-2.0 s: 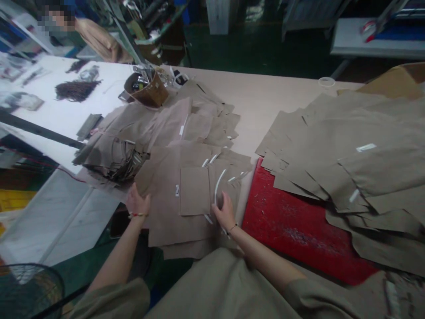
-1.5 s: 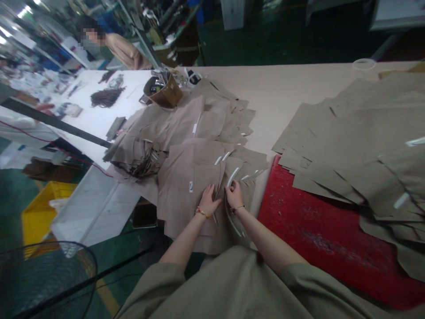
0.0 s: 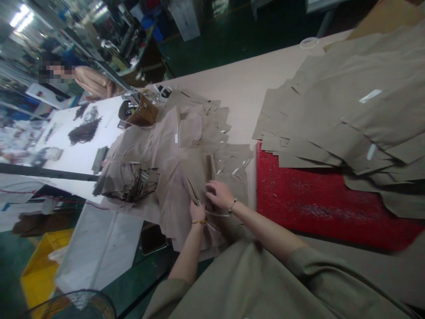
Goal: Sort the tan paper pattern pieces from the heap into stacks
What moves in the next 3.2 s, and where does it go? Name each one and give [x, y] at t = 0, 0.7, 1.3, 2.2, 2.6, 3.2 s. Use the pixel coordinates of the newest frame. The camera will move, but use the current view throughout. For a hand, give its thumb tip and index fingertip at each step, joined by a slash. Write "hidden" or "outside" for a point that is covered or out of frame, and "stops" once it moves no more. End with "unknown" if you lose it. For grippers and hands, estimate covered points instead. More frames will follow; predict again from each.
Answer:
tan pattern piece with pocket and label: [181, 195] [176, 193] [170, 194] [174, 194] [173, 194] [166, 193]
bundle of tan pattern pieces with white trim: [199, 191] [194, 190] [190, 194] [194, 197] [193, 198] [188, 198]
left hand: [205, 203]/[201, 196] [195, 206]/[192, 200] [191, 208]/[188, 200] [197, 205]/[194, 200] [195, 206]/[192, 201] [190, 206]/[187, 202]
right hand: [208, 193]/[205, 183] [200, 193]/[199, 194] [195, 206]/[200, 191] [206, 191]/[208, 189] [209, 188]/[211, 185] unknown

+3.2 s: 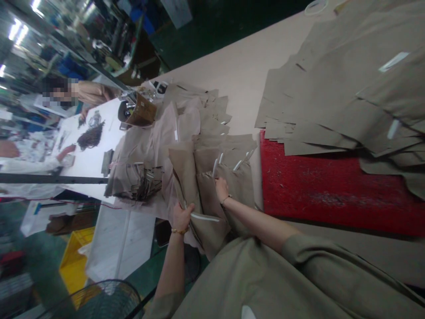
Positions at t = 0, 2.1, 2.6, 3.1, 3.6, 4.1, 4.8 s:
tan pattern piece with pocket and label: [171, 191] [191, 183] [188, 179] [205, 188] stops
bundle of tan pattern pieces with white trim: [193, 195] [215, 190] [214, 187] [246, 202] [246, 202] hidden hidden
tan pattern piece with pocket and label: [386, 71] [386, 71] [386, 71] [386, 71] [386, 71] [413, 70] outside
left hand: [194, 203]/[190, 199] [217, 196]/[215, 190] [217, 197]/[215, 192] [239, 187]/[231, 174] [251, 188]/[244, 176] unknown

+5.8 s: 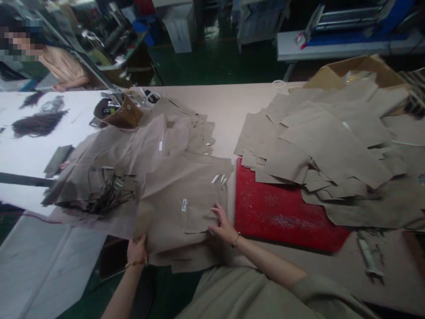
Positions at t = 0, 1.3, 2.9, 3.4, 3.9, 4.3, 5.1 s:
tan pattern piece with pocket and label: [181, 206] [284, 205] hidden hidden hidden hidden hidden
tan pattern piece with pocket and label: [322, 142] [306, 161] [181, 207] [184, 200] [184, 200] [184, 200] hidden
tan pattern piece with pocket and label: hidden hidden [289, 139] [289, 139] [293, 131] [267, 150] [167, 202]
left hand: [145, 233]/[143, 232] [351, 146]/[335, 148] [136, 209]/[138, 208] [201, 213]/[199, 201] [242, 165]/[239, 165] [254, 135]/[251, 138] [127, 226]/[129, 223]
right hand: [210, 228]/[210, 212] [369, 201]/[356, 188] [183, 216]/[189, 200] [251, 179]/[258, 169] [277, 141]/[275, 142] [264, 173]/[257, 167] [196, 195]/[199, 189]

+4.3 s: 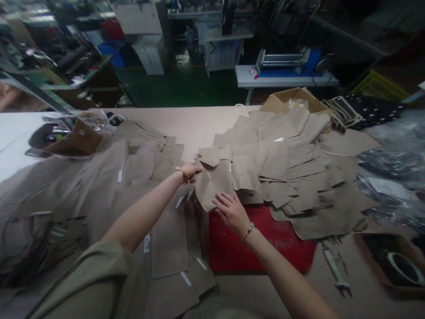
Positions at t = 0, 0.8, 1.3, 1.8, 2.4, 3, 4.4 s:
tan pattern piece with pocket and label: [226, 175] [115, 253] [112, 246] [143, 252] [153, 240] stops
tan pattern piece with curved white trim: hidden [236, 181] [236, 181] [236, 181] [249, 161] [245, 165] [16, 311]
left hand: [206, 167]/[204, 170] outside/[34, 316] outside unknown
right hand: [217, 209]/[211, 202] [145, 245]/[152, 233] [126, 278]/[122, 279] [155, 258]/[168, 243] [249, 169]/[256, 164] [251, 197]/[246, 193] [8, 252]/[27, 226]

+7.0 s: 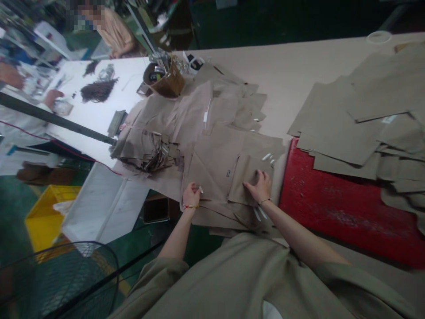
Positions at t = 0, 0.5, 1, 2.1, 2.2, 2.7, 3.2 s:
left hand: [199, 191]/[197, 185] [201, 194]/[203, 192] [199, 191]/[200, 186] [198, 189]/[200, 190] [197, 190]/[197, 192] [228, 177]/[227, 178] [235, 172]/[235, 172]
right hand: [244, 182]/[257, 171] [245, 184]/[257, 173] [246, 183]/[257, 173] [230, 193]/[229, 181] [230, 193]/[229, 181] [234, 193]/[232, 181] [238, 194]/[235, 181]

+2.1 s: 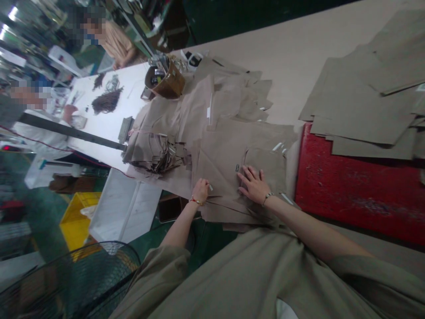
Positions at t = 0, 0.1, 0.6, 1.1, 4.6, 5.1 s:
tan pattern piece with curved white trim and label: hidden hidden hidden hidden [264, 173] [237, 168]
left hand: [207, 185]/[209, 186] [206, 186]/[206, 188] [237, 170]/[236, 172] [244, 164]/[243, 165] [230, 163]/[231, 161] [247, 172]/[239, 158]
right hand: [240, 187]/[238, 174] [241, 186]/[238, 174] [244, 187]/[241, 174] [248, 187]/[245, 174] unknown

